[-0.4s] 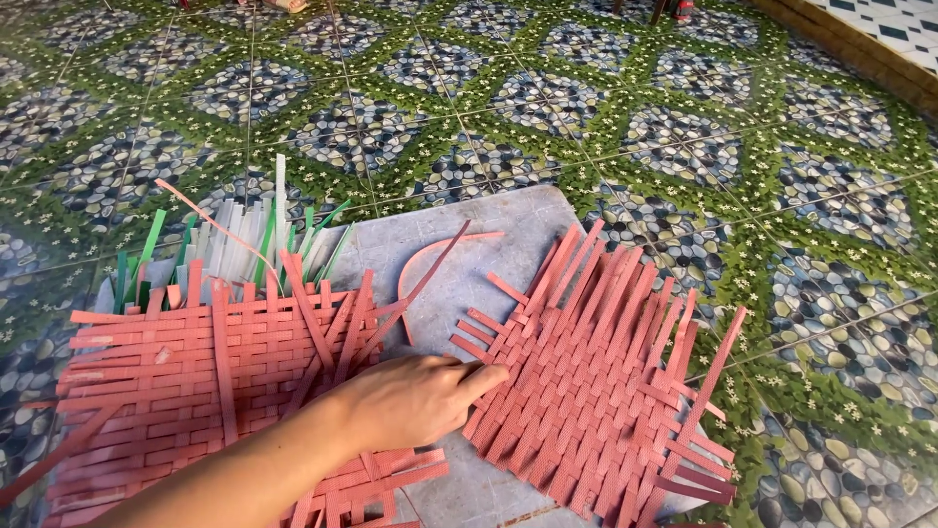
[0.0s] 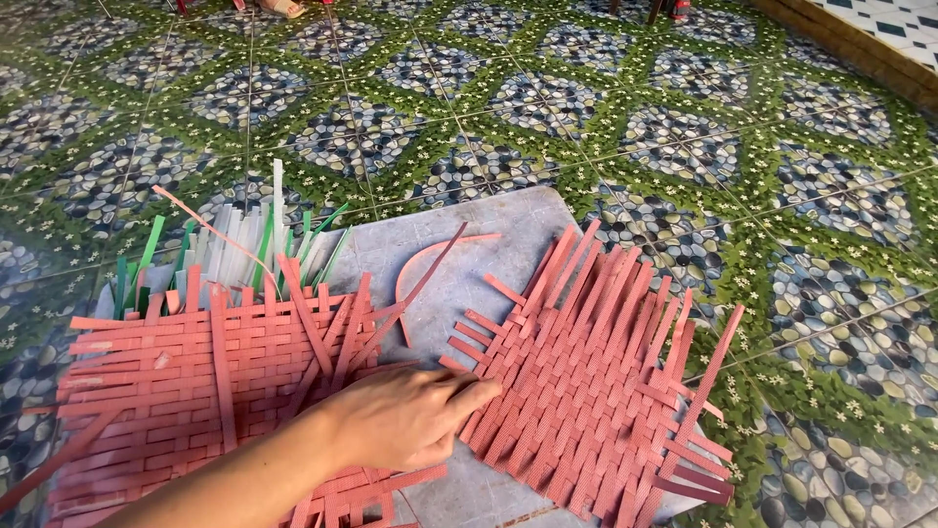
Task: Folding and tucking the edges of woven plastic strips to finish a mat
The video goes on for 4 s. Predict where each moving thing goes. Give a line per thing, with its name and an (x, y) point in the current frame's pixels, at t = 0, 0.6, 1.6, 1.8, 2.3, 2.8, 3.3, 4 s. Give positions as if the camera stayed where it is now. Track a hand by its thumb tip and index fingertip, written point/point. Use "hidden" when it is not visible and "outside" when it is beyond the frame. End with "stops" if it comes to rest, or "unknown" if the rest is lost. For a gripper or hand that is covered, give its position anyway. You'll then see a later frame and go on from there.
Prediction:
left hand: (446, 430)/(495, 390) (479, 370)/(505, 313) (445, 447)/(477, 403) (435, 456)/(467, 409) (442, 444)/(475, 412) (450, 432)/(476, 415) (514, 374)/(496, 295) (493, 372)/(504, 331)

